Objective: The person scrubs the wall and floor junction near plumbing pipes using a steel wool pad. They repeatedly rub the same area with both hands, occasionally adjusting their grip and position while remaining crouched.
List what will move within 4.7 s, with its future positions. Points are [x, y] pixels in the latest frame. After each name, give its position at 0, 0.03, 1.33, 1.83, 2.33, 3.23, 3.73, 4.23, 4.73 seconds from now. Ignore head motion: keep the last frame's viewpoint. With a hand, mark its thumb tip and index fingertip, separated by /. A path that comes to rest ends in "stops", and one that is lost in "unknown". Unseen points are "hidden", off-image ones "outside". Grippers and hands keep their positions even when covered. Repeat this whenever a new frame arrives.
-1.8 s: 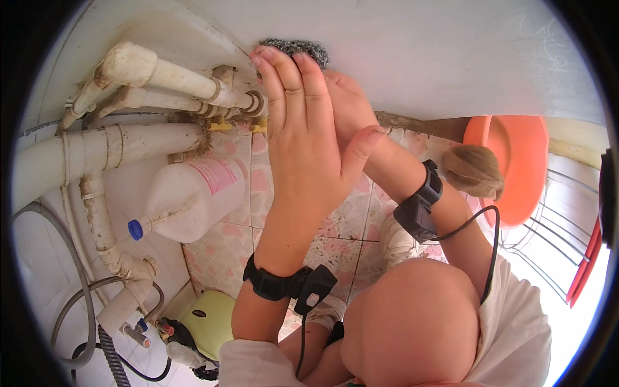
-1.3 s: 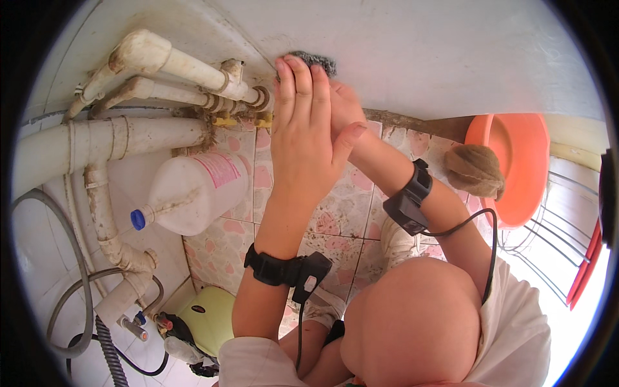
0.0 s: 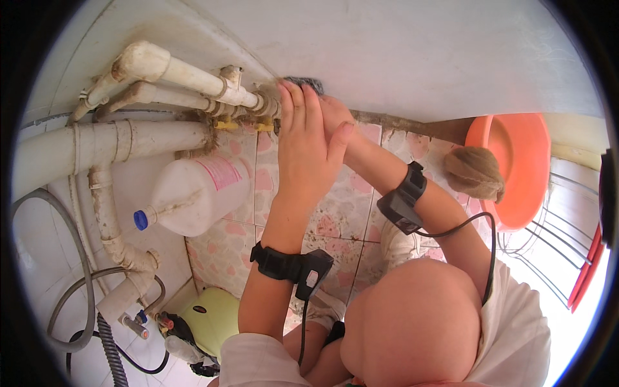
steel wool pad: [305, 85] [302, 82] [301, 88] [301, 80] [302, 77] [309, 81] [329, 82] [343, 99] [342, 97]
left hand: [350, 126]/[307, 87] [352, 126]/[305, 86] [343, 112]/[302, 85] unknown
right hand: [300, 94]/[278, 91] [299, 95]/[277, 92] [308, 87]/[286, 102] [311, 88]/[288, 100] [314, 92]/[293, 107] [322, 96]/[304, 96] [336, 96]/[320, 92] [350, 103]/[332, 100] [339, 119]/[328, 108]

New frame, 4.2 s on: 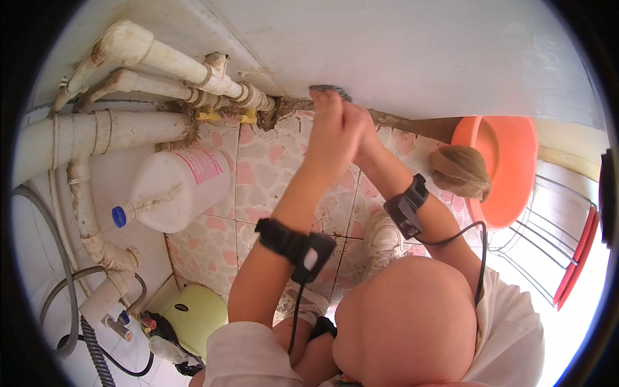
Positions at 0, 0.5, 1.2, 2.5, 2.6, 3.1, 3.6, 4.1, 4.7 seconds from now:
steel wool pad: [331, 92] [330, 90] [324, 98] [395, 119] [407, 122] [370, 115] [402, 119] [413, 124] [416, 124]
left hand: [373, 120]/[337, 86] [368, 120]/[330, 83] [333, 108]/[322, 98] [344, 137]/[335, 118] [351, 138]/[345, 120] [355, 138]/[351, 123] [371, 145]/[370, 127] [372, 151]/[372, 135] [389, 145]/[392, 131]
right hand: [338, 96]/[320, 92] [326, 112]/[315, 101] [336, 104]/[323, 112] [396, 119]/[404, 122] [405, 122]/[413, 126] [377, 115]/[386, 118] [407, 120]/[413, 123] [420, 124]/[420, 125] [420, 125]/[427, 124]

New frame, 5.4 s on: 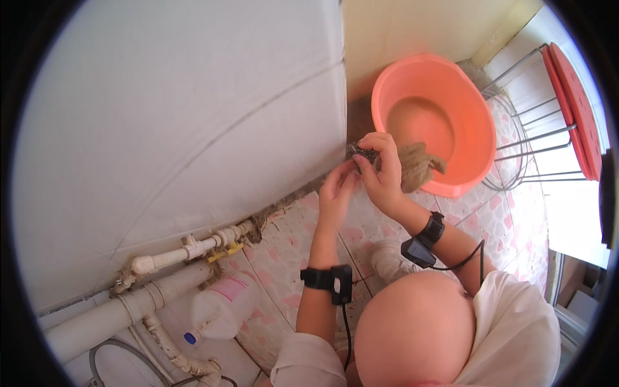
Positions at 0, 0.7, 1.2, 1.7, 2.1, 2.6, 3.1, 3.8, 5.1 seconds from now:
right hand: [356, 155]/[362, 145] [345, 143]/[352, 130] [347, 143]/[359, 130] [342, 152]/[353, 136] [347, 144]/[356, 132] [346, 146]/[355, 136] [345, 142]/[354, 133] [344, 145]/[357, 138] [342, 150]/[355, 145]

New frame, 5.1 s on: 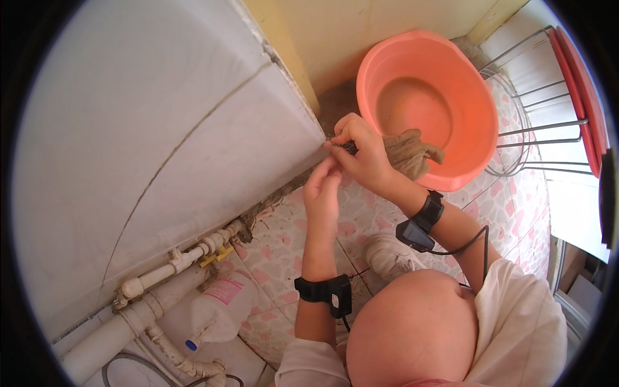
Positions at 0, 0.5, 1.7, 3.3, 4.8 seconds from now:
steel wool pad: [345, 146] [338, 156] [349, 173] [345, 142] [345, 151]
left hand: [333, 167]/[335, 149] [332, 170]/[326, 160] [331, 173]/[327, 166] [331, 168]/[325, 148] [331, 175]/[329, 158]
right hand: [325, 146]/[338, 140] [349, 158]/[351, 132] [347, 183]/[339, 164] [331, 145]/[338, 136] [329, 150]/[340, 144]

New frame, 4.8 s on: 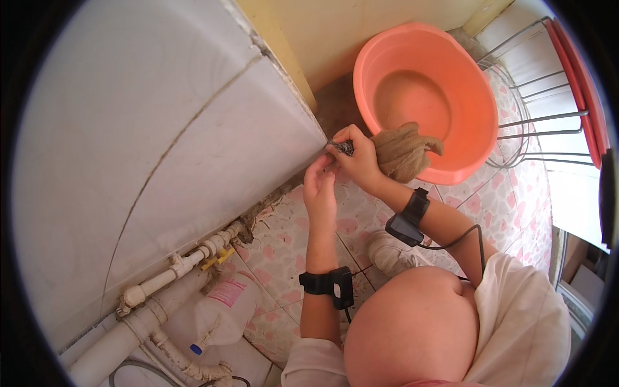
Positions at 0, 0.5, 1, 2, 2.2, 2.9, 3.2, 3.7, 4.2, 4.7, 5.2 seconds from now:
steel wool pad: [343, 147] [339, 150] [341, 151] [339, 148] [340, 151] [341, 149] [341, 149] [341, 147] [340, 148] [338, 155] [331, 172]
left hand: [330, 172]/[327, 155] [332, 170]/[328, 152] [328, 175]/[326, 161] [327, 175]/[326, 163] [328, 174]/[325, 162] [329, 176]/[328, 165] [331, 177]/[330, 166] [331, 172]/[327, 157] [334, 161]/[329, 148] [334, 171]/[325, 159] [325, 176]/[317, 170]
right hand: [327, 147]/[338, 140] [324, 150]/[336, 143] [325, 150]/[337, 146] [325, 152]/[336, 146] [326, 151]/[337, 147] [326, 151]/[338, 146] [325, 151]/[338, 146] [325, 149]/[338, 145] [328, 148]/[339, 143] [329, 161]/[338, 151] [340, 178]/[331, 159]

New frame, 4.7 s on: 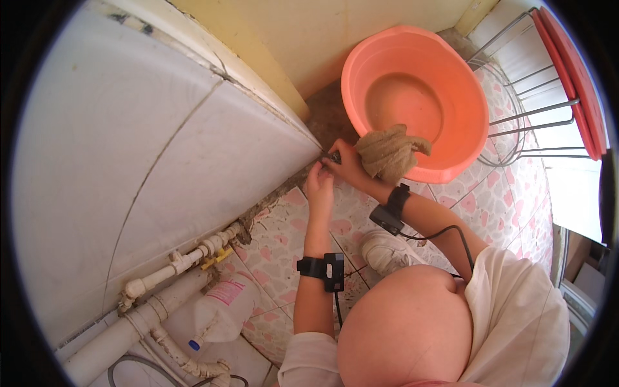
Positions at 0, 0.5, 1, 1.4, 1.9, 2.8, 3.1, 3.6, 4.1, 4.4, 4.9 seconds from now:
steel wool pad: [332, 158] [325, 174] [327, 175] [337, 168] [335, 162] [328, 155] stops
left hand: [328, 173]/[320, 162] [319, 178]/[312, 173] [311, 177]/[312, 172] [332, 178]/[326, 174] [331, 184]/[328, 174] [328, 177]/[321, 162] stops
right hand: [323, 164]/[331, 153] [334, 180]/[325, 162] [324, 185]/[320, 169] [331, 166]/[333, 158] [333, 162]/[338, 148] [322, 157]/[328, 149] stops

